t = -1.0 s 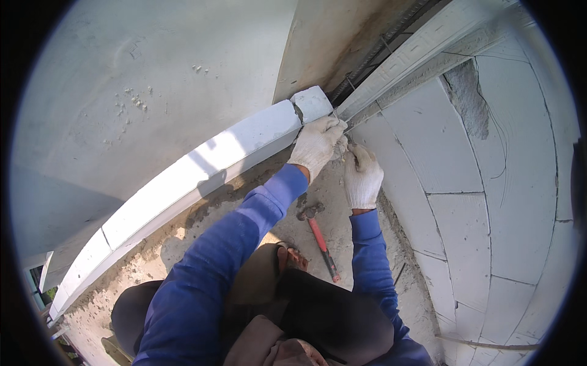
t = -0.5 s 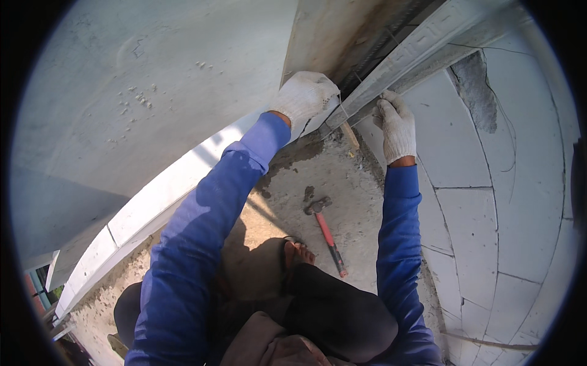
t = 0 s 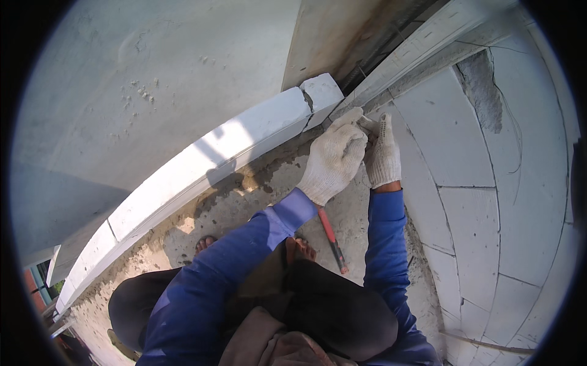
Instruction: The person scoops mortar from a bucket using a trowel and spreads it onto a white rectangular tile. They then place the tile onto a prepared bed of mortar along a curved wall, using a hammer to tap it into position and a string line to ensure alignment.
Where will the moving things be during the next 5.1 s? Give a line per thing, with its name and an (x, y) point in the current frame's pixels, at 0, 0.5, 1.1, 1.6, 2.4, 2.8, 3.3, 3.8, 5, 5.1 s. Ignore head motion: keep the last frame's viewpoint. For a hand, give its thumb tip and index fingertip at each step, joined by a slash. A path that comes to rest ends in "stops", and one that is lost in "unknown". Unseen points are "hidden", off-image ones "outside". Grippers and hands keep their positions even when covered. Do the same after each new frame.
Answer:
thin white string line: (367, 120) (353, 114) (346, 100) (380, 108) (380, 54) (346, 72) (350, 74) (352, 71) (381, 52) (384, 52)
left hand: (361, 142)/(361, 135) (356, 128)/(352, 122) (342, 88)/(345, 84) (375, 150)/(375, 125) (350, 51)/(357, 48) (406, 87)/(382, 51) (415, 84)/(399, 51) (415, 83)/(406, 50) (379, 101)/(387, 84) (375, 96)/(386, 79)
right hand: (377, 115)/(364, 117) (359, 107)/(354, 106) (355, 108)/(345, 107) (389, 103)/(382, 105) (450, 81)/(440, 76) (446, 101)/(435, 97) (444, 108)/(434, 105) (460, 108)/(450, 100) (395, 97)/(378, 96) (394, 95)/(375, 94)

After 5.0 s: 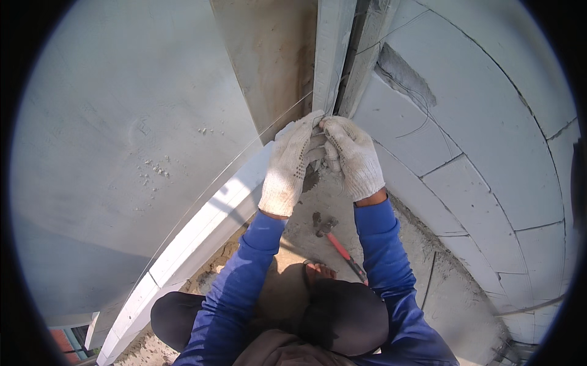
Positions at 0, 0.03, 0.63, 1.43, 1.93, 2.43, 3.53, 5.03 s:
thin white string line: (305, 97) (305, 97) (305, 96) (317, 91) (318, 93) (314, 90) (317, 92) (323, 86)
left hand: (309, 135)/(318, 118) (302, 134)/(314, 115) (260, 93)/(270, 92) (309, 51)/(313, 53) (317, 51)/(318, 47) (317, 48)/(320, 46) (308, 32)/(318, 36) (358, 102)/(367, 93)
right hand: (329, 124)/(320, 128) (326, 124)/(317, 128) (296, 104)/(287, 111) (348, 66)/(339, 51) (336, 55)/(322, 41) (338, 56)/(331, 45) (345, 80)/(345, 75) (347, 94)/(358, 98)

